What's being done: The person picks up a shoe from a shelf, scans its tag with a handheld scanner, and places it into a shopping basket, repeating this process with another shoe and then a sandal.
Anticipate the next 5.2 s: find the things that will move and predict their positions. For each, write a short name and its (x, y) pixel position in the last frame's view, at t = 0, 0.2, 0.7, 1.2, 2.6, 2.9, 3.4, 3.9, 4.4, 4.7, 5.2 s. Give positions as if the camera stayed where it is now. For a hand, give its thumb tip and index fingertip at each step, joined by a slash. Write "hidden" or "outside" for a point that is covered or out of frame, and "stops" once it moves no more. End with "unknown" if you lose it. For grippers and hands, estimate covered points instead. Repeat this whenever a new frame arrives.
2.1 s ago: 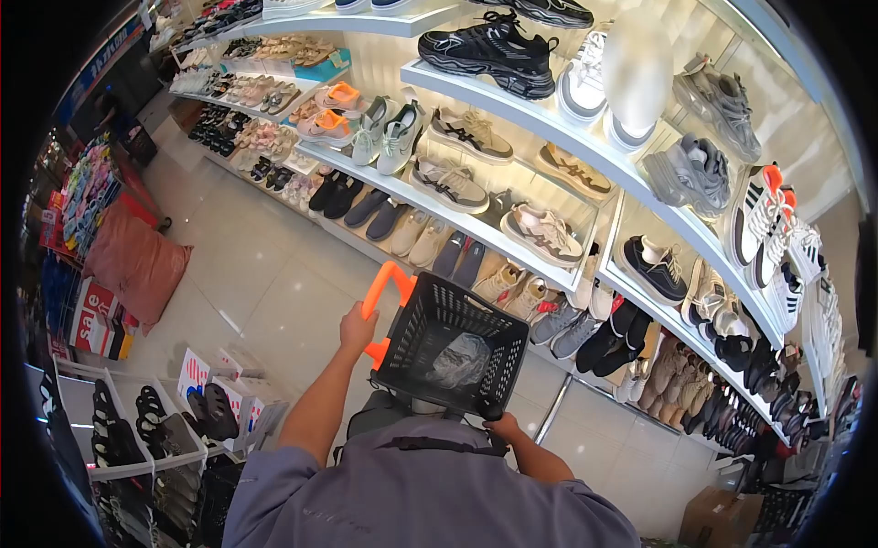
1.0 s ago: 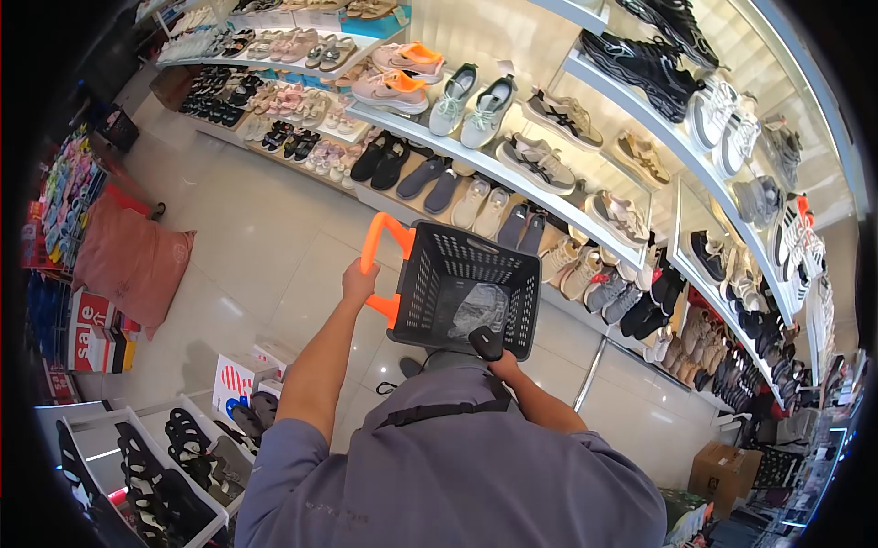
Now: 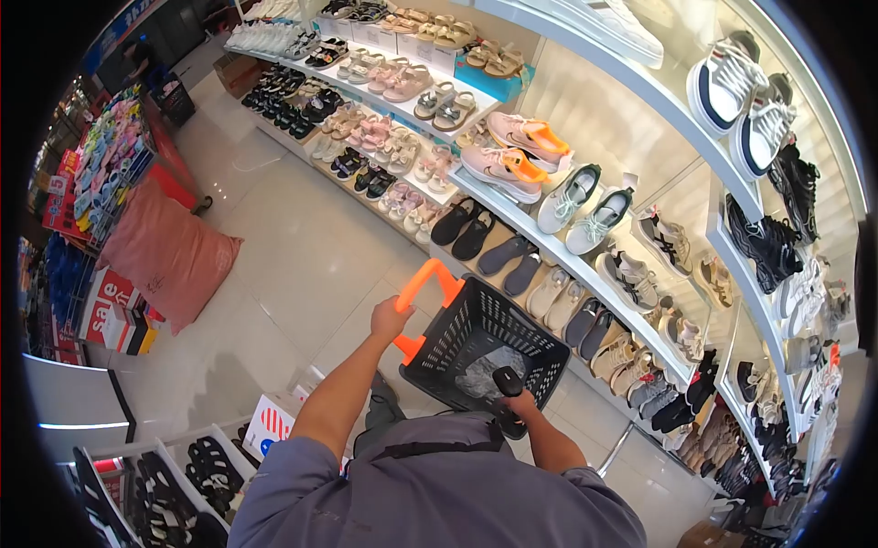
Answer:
black shopping basket with orange handle: (483, 349) (444, 332) (369, 269) (355, 229) (305, 159) (319, 163) (341, 167) (326, 155) (308, 139) (310, 137) (316, 139)
black handheld scanner: (508, 382) (475, 376) (430, 351) (412, 308) (357, 256) (369, 258) (388, 268) (374, 255) (347, 250) (352, 252) (369, 255)
left hand: (415, 306)/(404, 306) (397, 291)/(388, 288) (335, 233)/(328, 231) (278, 211)/(273, 212) (284, 154)/(280, 156) (287, 153)/(283, 154) (289, 154)/(284, 155) (291, 149)/(287, 151) (292, 144)/(290, 146) stops
right hand: (501, 400)/(509, 397) (467, 395)/(480, 389) (417, 368)/(431, 365) (406, 323)/(415, 323) (343, 267)/(360, 267) (356, 269)/(371, 269) (375, 283)/(388, 283) (359, 264)/(371, 270) (337, 257)/(351, 258) (336, 254)/(354, 261) (354, 260)/(371, 262)

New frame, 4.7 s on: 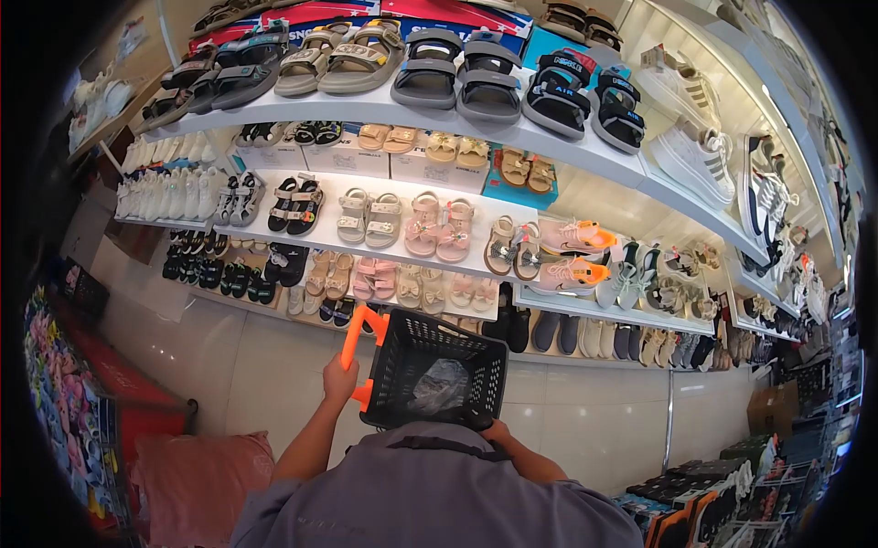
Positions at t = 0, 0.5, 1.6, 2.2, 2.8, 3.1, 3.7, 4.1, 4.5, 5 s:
left hand: (354, 360)/(348, 360) (356, 360)/(348, 360) (354, 356)/(346, 357) (359, 352)/(343, 342) (354, 352)/(342, 350) (400, 358)/(395, 345) (456, 366)/(457, 362) (483, 414)/(488, 410) outside (507, 217)/(502, 212)

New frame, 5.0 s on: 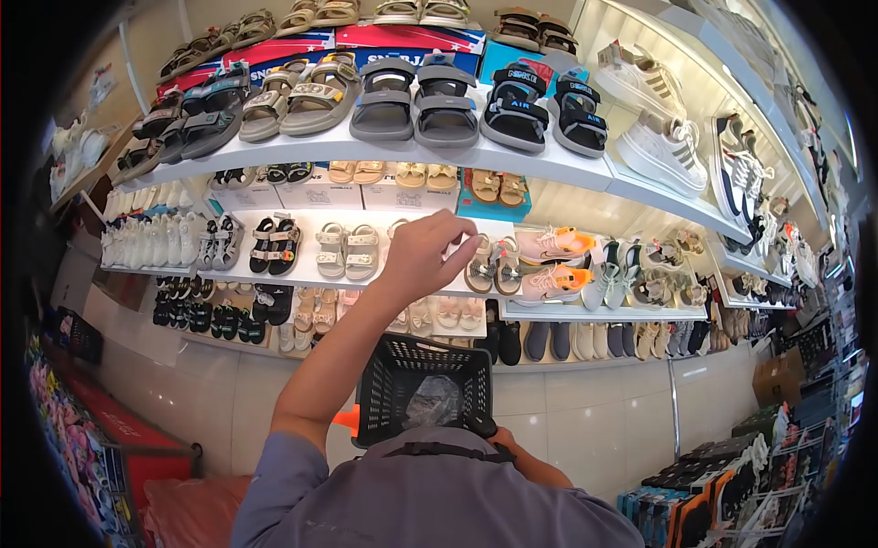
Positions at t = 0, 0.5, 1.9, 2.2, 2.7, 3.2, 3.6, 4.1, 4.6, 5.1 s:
black handheld scanner: (481, 426) (482, 427) (470, 442) (472, 441) (481, 435) (502, 437) (506, 435) (504, 430) (492, 422) (505, 369)
grey strap sandal: (444, 104) (443, 84) (468, 80) (468, 82) (455, 93) (448, 101) stops
black and blue AIR sandal: (578, 114) (578, 114) (578, 114) (578, 114) (578, 114) (578, 114) (576, 107) (598, 214) (452, 368) (425, 387)
left hand: (475, 241)/(470, 237) (469, 116)/(465, 103) (460, 147)/(482, 118) (468, 149)/(482, 126) (477, 108)/(485, 91) (585, 133)/(585, 117) (590, 144)/(597, 118) (593, 243)/(589, 205) (424, 366)/(436, 354) (435, 399)/(439, 381)
right hand: (479, 442)/(487, 433) (478, 444)/(486, 438) (468, 458)/(478, 451) (469, 458)/(480, 451) (476, 451)/(485, 443) (495, 453)/(501, 450) (497, 450)/(503, 449) (497, 444)/(505, 441) (489, 440)/(494, 434) (486, 382)/(485, 373)

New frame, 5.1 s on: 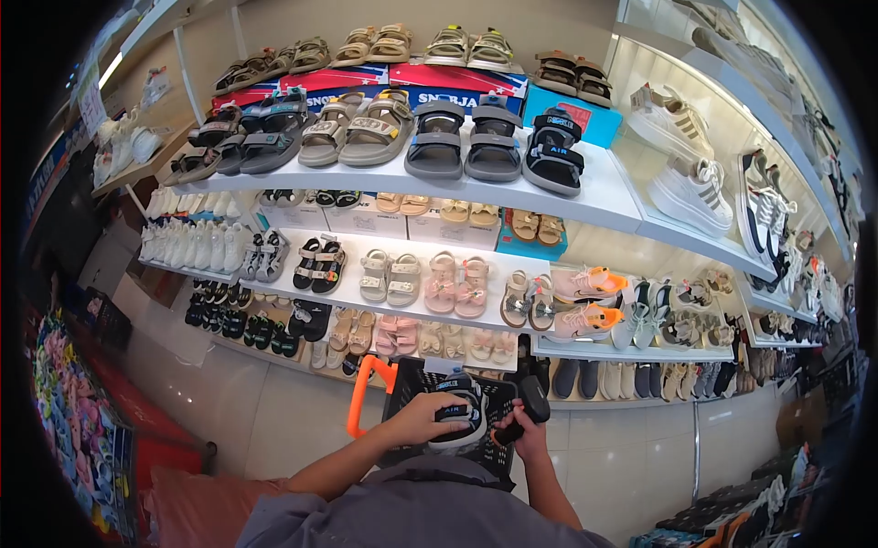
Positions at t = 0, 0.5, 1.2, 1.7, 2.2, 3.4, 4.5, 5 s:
black handheld scanner: (532, 400) (496, 401) (518, 384) (529, 383) (527, 376) (476, 418) (492, 417) (499, 412)
black and blue AIR sandal: (456, 410) (446, 404) (472, 396) (475, 395) (471, 389) (415, 349) (423, 338) (443, 360)
left hand: (465, 421)/(470, 405) (448, 437)/(457, 426) (454, 436)/(453, 398) (453, 432)/(455, 408) (452, 430)/(456, 404) (388, 364)/(435, 377) (406, 357)/(404, 338) (426, 378)/(427, 360)
right hand: (514, 411)/(513, 402) (478, 413)/(477, 398) (488, 401)/(501, 385) (498, 399)/(514, 378) (493, 394)/(515, 370) (446, 433)/(457, 416) (459, 433)/(464, 420) (464, 425)/(472, 410)

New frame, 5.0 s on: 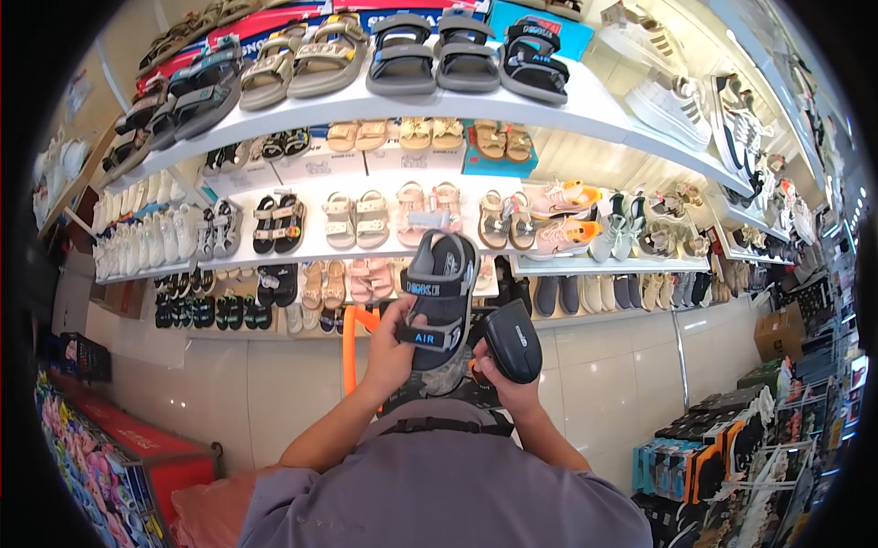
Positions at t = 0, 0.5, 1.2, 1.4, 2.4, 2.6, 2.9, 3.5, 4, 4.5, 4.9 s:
black handheld scanner: (512, 342) (533, 324) (525, 348) (532, 353) (525, 347) (519, 348) (524, 358) (532, 379) (518, 346) (512, 334) (549, 328)
black and blue AIR sandal: (438, 296) (477, 334) (467, 353) (473, 358) (459, 364) (455, 364) (467, 365) (478, 366) hidden hidden hidden
black and blue AIR sandal: (532, 60) (532, 60) (532, 60) (532, 60) (532, 60) (532, 60) (532, 60) (532, 60) (532, 60) (534, 61) (567, 136)
left hand: (425, 320)/(421, 300) (473, 387)/(469, 337) (471, 355)/(479, 351) (471, 357)/(479, 356) (461, 366)/(462, 366) (456, 366)/(456, 365) (462, 368)/(463, 368) (461, 375)/(459, 385) (487, 295)/(489, 294) (552, 77)/(551, 59) (561, 187)/(597, 175)
right hand: (478, 364)/(482, 345) (502, 344)/(516, 320) (502, 368)/(504, 361) (512, 369)/(514, 362) (507, 362)/(508, 359) (501, 366)/(502, 362) (505, 374)/(507, 371) (517, 395)/(519, 395) (505, 365)/(506, 361) (497, 355)/(501, 349) (523, 348)/(527, 340)

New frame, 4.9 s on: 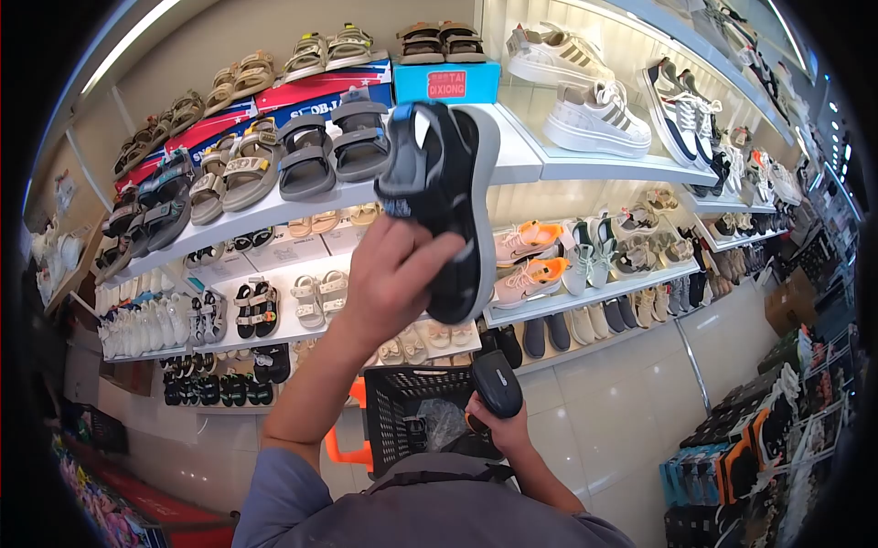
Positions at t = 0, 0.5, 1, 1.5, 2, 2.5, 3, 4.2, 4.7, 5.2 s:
black handheld scanner: (497, 384) (498, 401) (472, 395) (447, 388) (464, 414) (464, 437) hidden (467, 447) (458, 447) (448, 452)
black and blue AIR sandal: (439, 205) (439, 390) (415, 412) (411, 410) (401, 438) (400, 444) (393, 437) (403, 436) (393, 438) hidden
left hand: (432, 263)/(455, 244) (419, 439)/(428, 445) (398, 466)/(380, 430) (400, 423)/(391, 397) (398, 449)/(398, 445) (393, 453)/(388, 445) (395, 443)/(399, 445) (386, 448)/(387, 446) (387, 446)/(389, 444) (382, 411)/(385, 405)
right hand: (471, 407)/(476, 398) (456, 418)/(476, 373) (430, 425)/(441, 387) (427, 410)/(430, 402) (457, 433)/(459, 429) (463, 462)/(468, 448) (455, 461)/(467, 448) (469, 461)/(475, 451) (453, 463)/(464, 451) (444, 468)/(457, 455)

